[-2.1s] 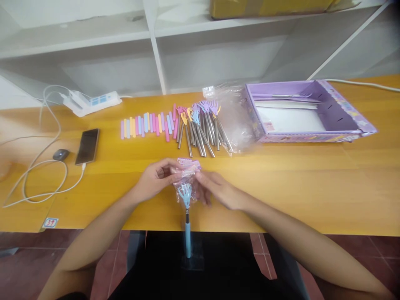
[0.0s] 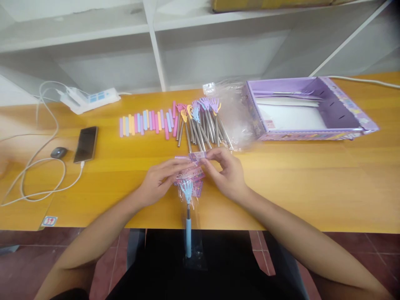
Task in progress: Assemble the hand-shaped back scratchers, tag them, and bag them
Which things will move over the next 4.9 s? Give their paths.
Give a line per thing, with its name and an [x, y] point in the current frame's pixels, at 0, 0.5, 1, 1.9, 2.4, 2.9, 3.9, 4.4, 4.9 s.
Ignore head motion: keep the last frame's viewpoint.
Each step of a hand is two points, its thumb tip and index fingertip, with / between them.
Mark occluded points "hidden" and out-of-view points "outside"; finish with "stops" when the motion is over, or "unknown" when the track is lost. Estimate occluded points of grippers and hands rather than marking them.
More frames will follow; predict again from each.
blue back scratcher in clear bag: [188, 215] [188, 215] [189, 215] [189, 216] [187, 217] [187, 217] [182, 224] [204, 188] [259, 104]
pink paper tag: [198, 157] [197, 157] [192, 162] [188, 169] [187, 172] [185, 173] [181, 173] [220, 146] [256, 84]
left hand: [178, 174]/[193, 165] [175, 175]/[187, 157] [171, 173]/[190, 161] [172, 169]/[189, 155] [184, 175]/[189, 162] [183, 175]/[187, 166] [182, 181]/[178, 173] [169, 165]/[176, 161] [177, 172]/[183, 161]
right hand: [204, 160]/[205, 160] [203, 159]/[205, 160] [203, 163]/[193, 158] [200, 170]/[188, 166] [202, 175]/[188, 174] [199, 183]/[191, 187] [179, 236]/[181, 225] [211, 180]/[212, 176] [257, 101]/[260, 99]

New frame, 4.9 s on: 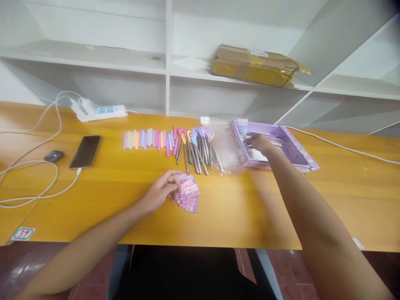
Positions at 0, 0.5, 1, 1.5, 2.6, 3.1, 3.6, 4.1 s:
metal back scratcher with purple claw: [213, 149] [213, 149] [213, 151] [213, 149] [223, 169] stops
purple handle sleeve: [125, 141] [125, 141] [125, 141] [125, 137] [177, 176] stops
left hand: [178, 186]/[184, 177] [179, 185]/[186, 179] [178, 184]/[181, 180] [125, 140]/[122, 138] [170, 177]/[173, 180] [172, 180]/[174, 182] [168, 178]/[173, 176] [171, 180]/[173, 183]
right hand: [242, 135]/[244, 134] [249, 138]/[247, 139] [214, 149]/[216, 151] [209, 149]/[212, 152] [228, 158]/[221, 167] [229, 161]/[222, 169] [228, 164]/[216, 170] [226, 165]/[214, 173]

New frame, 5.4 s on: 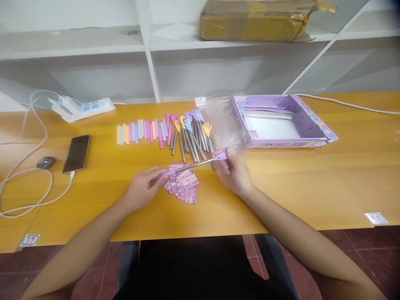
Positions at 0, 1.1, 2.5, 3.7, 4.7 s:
metal back scratcher with purple claw: [200, 163] [197, 170] [195, 192] [197, 192] [189, 187]
purple handle sleeve: [162, 175] [163, 178] [169, 193] [176, 194] [172, 189]
left hand: [166, 175]/[169, 174] [168, 179]/[171, 176] [177, 193]/[176, 191] [183, 194]/[181, 194] [170, 190]/[167, 191]
right hand: [228, 147]/[216, 157] [216, 157]/[203, 167] [209, 184]/[205, 192] [207, 185]/[204, 192] [206, 183]/[201, 184]

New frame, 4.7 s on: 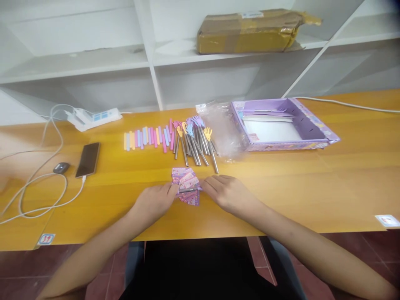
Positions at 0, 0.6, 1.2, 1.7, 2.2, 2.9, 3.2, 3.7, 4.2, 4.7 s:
metal back scratcher with purple claw: [192, 189] [208, 180] [208, 183] [211, 174] [191, 193] [189, 197] [192, 189] [211, 186] [216, 185] [212, 183]
purple handle sleeve: [176, 192] [105, 185] [109, 190] [118, 183] [174, 195] [176, 198] [165, 191] [108, 194] [116, 193] [121, 195]
left hand: [174, 192]/[171, 194] [106, 175]/[101, 186] [114, 179]/[102, 194] [117, 181]/[118, 184] [170, 195]/[169, 194] [177, 199]/[174, 196] [160, 192]/[159, 194] [110, 193]/[107, 196] [110, 193]/[108, 198] [118, 193]/[118, 199]
right hand: [208, 185]/[203, 186] [312, 170]/[304, 169] [305, 176]/[302, 171] [316, 168]/[307, 165] [228, 188]/[212, 187] [207, 198]/[196, 194] [228, 189]/[216, 188] [321, 179]/[311, 177] [323, 179]/[316, 177] [306, 173]/[297, 172]

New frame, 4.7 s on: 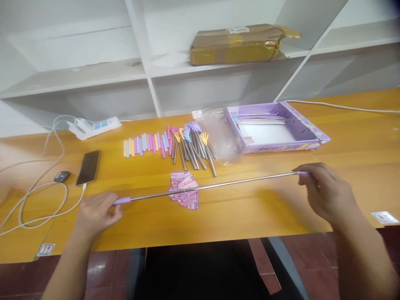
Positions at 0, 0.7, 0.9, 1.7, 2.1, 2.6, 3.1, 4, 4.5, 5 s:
metal back scratcher with purple claw: [210, 186] [194, 206] [192, 206] [193, 183] [202, 172] [214, 166] [220, 165] [179, 168] [179, 165] [175, 161]
purple handle sleeve: [121, 201] [179, 209] [178, 208] [131, 193] [105, 176] [122, 179] [127, 181] [164, 171] stops
left hand: [119, 199]/[119, 205] [172, 210]/[176, 211] [169, 210]/[172, 212] [122, 192]/[124, 198] [99, 172]/[97, 180] [121, 177]/[116, 186] [133, 181]/[130, 180] [167, 173]/[167, 170] [165, 173]/[166, 175] [166, 171]/[165, 177]
right hand: [300, 173]/[291, 173] [221, 207]/[208, 207] [214, 206]/[206, 209] [264, 176]/[251, 175] [312, 167]/[300, 168] [298, 159]/[304, 155] [303, 154]/[318, 152] [197, 164]/[190, 165] [226, 141]/[233, 133] [229, 141]/[239, 129]

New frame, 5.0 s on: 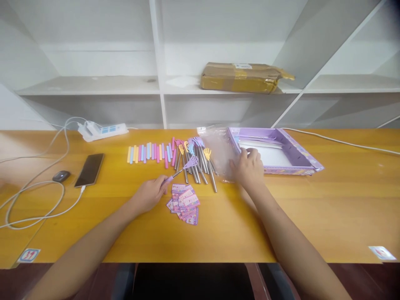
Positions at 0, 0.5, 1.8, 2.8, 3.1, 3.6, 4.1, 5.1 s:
metal back scratcher with purple claw: [178, 172] [178, 172] [217, 168] [193, 186] [193, 187] [188, 191] [174, 179] [158, 186]
purple handle sleeve: [168, 180] [169, 179] [207, 191] [201, 187] [198, 187] [194, 187] [189, 187] [179, 200]
clear plastic bag: [230, 155] [233, 158] [155, 165] [133, 157] [135, 160] [138, 161] [132, 158] [147, 177]
left hand: [169, 182]/[167, 187] [168, 182]/[169, 181] [181, 198]/[180, 204] [163, 176]/[163, 180] [167, 179]/[166, 182] [176, 189]/[171, 193] [163, 176]/[161, 179] [177, 195]/[176, 198]
right hand: [232, 160]/[241, 149] [242, 155]/[240, 150] [214, 172]/[209, 181] [199, 188]/[198, 192] [198, 189]/[197, 192] [195, 193]/[194, 195] [195, 190]/[198, 199] [189, 212]/[190, 200]

